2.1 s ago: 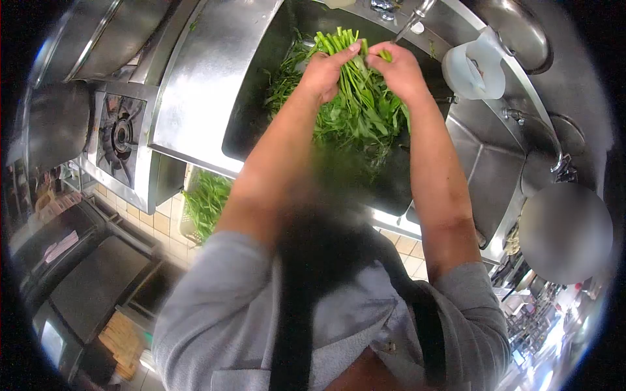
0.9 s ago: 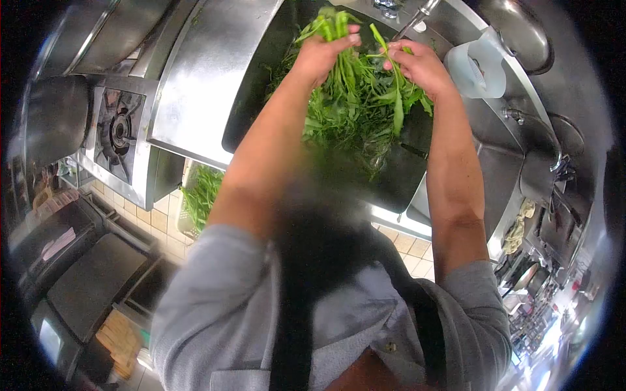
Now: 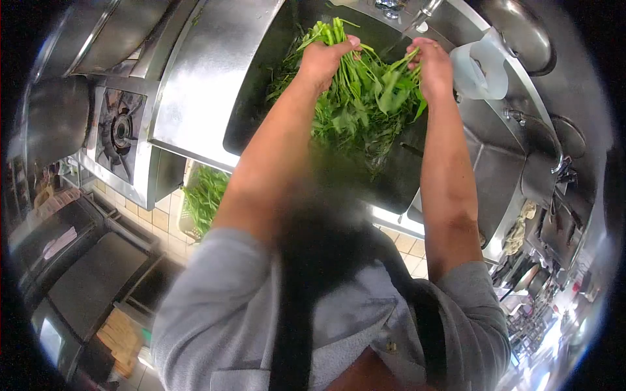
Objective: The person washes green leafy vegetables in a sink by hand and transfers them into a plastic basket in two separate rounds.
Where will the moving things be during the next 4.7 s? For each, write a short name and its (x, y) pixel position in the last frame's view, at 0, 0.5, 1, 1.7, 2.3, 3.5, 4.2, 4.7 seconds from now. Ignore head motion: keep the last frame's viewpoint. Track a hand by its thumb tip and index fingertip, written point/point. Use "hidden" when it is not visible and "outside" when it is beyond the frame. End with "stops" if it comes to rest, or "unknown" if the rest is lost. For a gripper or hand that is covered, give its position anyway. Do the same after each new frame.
bunch of leafy green stalks: (358, 78) (362, 84) (360, 81) (362, 86) (359, 91) (365, 66) (370, 104) (377, 83)
left hand: (357, 42)/(354, 41) (362, 50)/(363, 49) (374, 48)/(371, 51) (362, 46)/(366, 46) (362, 57)/(361, 53) (378, 34)/(376, 31) (373, 50)/(376, 58) (381, 38)/(379, 42)
right hand: (416, 38)/(411, 37) (378, 51)/(376, 51) (382, 55)/(384, 51) (369, 63)/(370, 60) (401, 53)/(402, 48) (390, 49)/(390, 43) (379, 76)/(382, 77) (401, 48)/(398, 47)

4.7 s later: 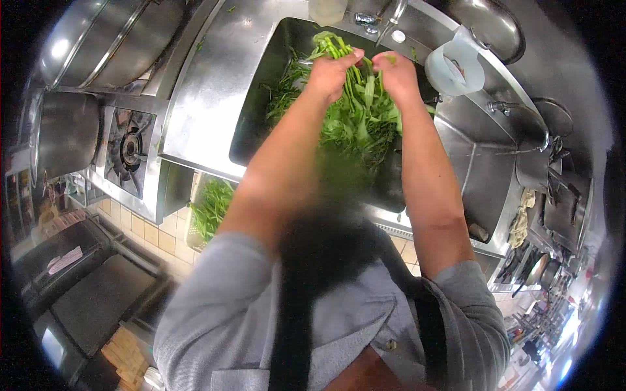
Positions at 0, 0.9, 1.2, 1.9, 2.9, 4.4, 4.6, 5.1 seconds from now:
bunch of leafy green stalks: (362, 90) (361, 93) (348, 95) (362, 100) (355, 94) (358, 90) (358, 87) (365, 88)
left hand: (360, 50)/(359, 53) (340, 45)/(331, 58) (334, 54)/(331, 65) (357, 70)/(359, 58) (345, 53)/(351, 55) (353, 49)/(355, 50) (361, 55)/(361, 50) (364, 54)/(366, 53)
right hand: (379, 58)/(378, 57) (409, 59)/(403, 57) (438, 51)/(431, 51) (388, 64)/(394, 59) (363, 65)/(364, 65) (368, 73)/(370, 70) (370, 74)/(372, 71) (379, 56)/(375, 57)

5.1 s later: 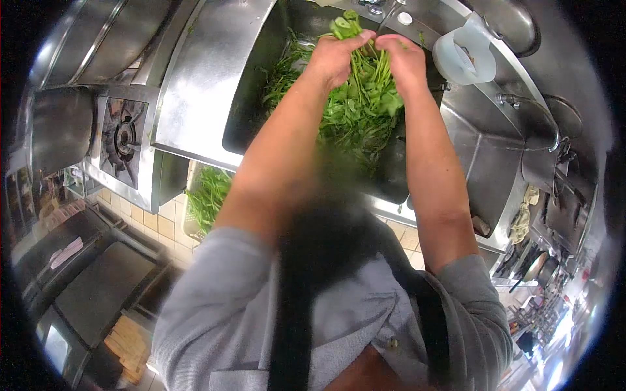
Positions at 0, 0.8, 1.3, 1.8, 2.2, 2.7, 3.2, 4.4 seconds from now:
bunch of leafy green stalks: (368, 72) (370, 76) (376, 73) (372, 84) (392, 92) (394, 70) (409, 66) (402, 123)
left hand: (367, 36)/(370, 35) (360, 33)/(358, 35) (347, 25)/(350, 28) (364, 42)/(370, 32) (387, 45)/(382, 41) (387, 43)/(383, 44) (357, 97)/(341, 90) (406, 23)/(403, 24)
right hand: (384, 39)/(380, 40) (378, 52)/(376, 48) (402, 37)/(399, 36) (375, 65)/(380, 59) (400, 68)/(398, 69) (397, 27)/(399, 27) (417, 20)/(415, 19) (424, 87)/(420, 89)

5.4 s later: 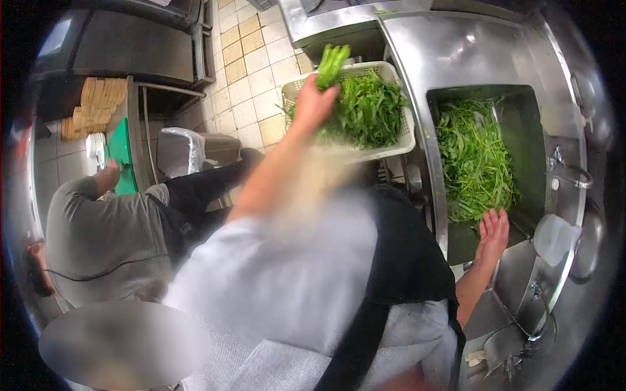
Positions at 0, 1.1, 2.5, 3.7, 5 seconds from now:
bunch of leafy green stalks: (323, 96) (356, 103) hidden hidden hidden
single leafy green stalk: hidden hidden hidden (528, 171) (526, 186)
left hand: (343, 89)/(326, 75) (394, 84)/(381, 55) (455, 86)/(469, 59) (455, 86)/(469, 58) (529, 159)/(525, 159)
right hand: (504, 214)/(502, 207) (520, 209)/(518, 206) (499, 171)/(498, 171) (533, 168)/(530, 164) (538, 168)/(538, 167)

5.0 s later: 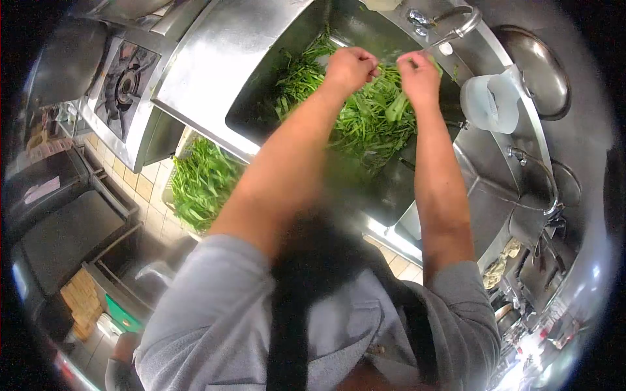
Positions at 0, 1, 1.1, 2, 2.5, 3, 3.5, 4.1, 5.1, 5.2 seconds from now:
single leafy green stalk: (403, 90) (169, 116) (158, 147) hidden hidden hidden hidden hidden hidden hidden
bunch of leafy green stalks: hidden hidden hidden hidden hidden hidden hidden (322, 101) (336, 101) (339, 97)
left hand: (378, 63)/(376, 66) (161, 99)/(173, 96) (152, 134)/(161, 132) (247, 54)/(227, 35) (263, 48)/(232, 29) (262, 48)/(232, 29) (263, 49)/(232, 30) (263, 48)/(232, 30) (312, 84)/(328, 70) (318, 95)/(333, 80)
right hand: (400, 59)/(400, 57) (395, 64)/(393, 63) (391, 61)/(388, 59) (337, 75)/(344, 67) (297, 78)/(307, 75) (322, 73)/(339, 69) (318, 82)/(323, 63) (319, 72)/(335, 67) (332, 80)/(343, 84) (336, 80)/(345, 86)

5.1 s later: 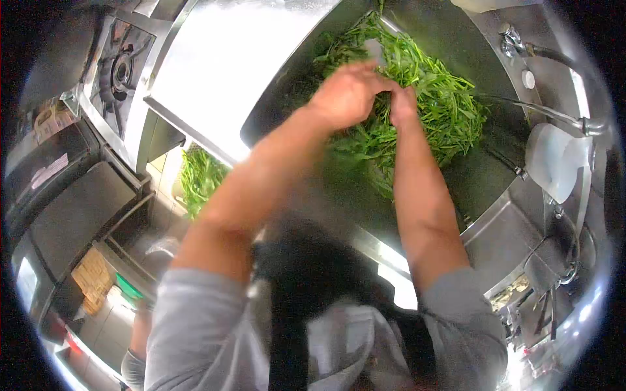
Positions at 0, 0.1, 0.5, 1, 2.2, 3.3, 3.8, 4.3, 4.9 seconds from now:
bunch of leafy green stalks: (383, 103) (389, 98) (428, 92) (484, 108) (497, 152) (508, 188) (520, 205) (502, 164) (484, 136)
left hand: (362, 90)/(387, 74) (364, 97)/(386, 80) (350, 108)/(364, 87) (423, 95)/(414, 48) (493, 118)/(496, 79) (518, 138)/(520, 121) (462, 100)/(462, 84) (530, 137)/(525, 122) (506, 112)/(494, 88)
right hand: (383, 77)/(393, 80) (387, 78)/(396, 83) (444, 78)/(448, 80) (504, 82)/(500, 71) (492, 176)/(501, 138) (508, 204)/(514, 167) (517, 221)/(531, 186) (510, 162)/(507, 138) (507, 112)/(510, 97)

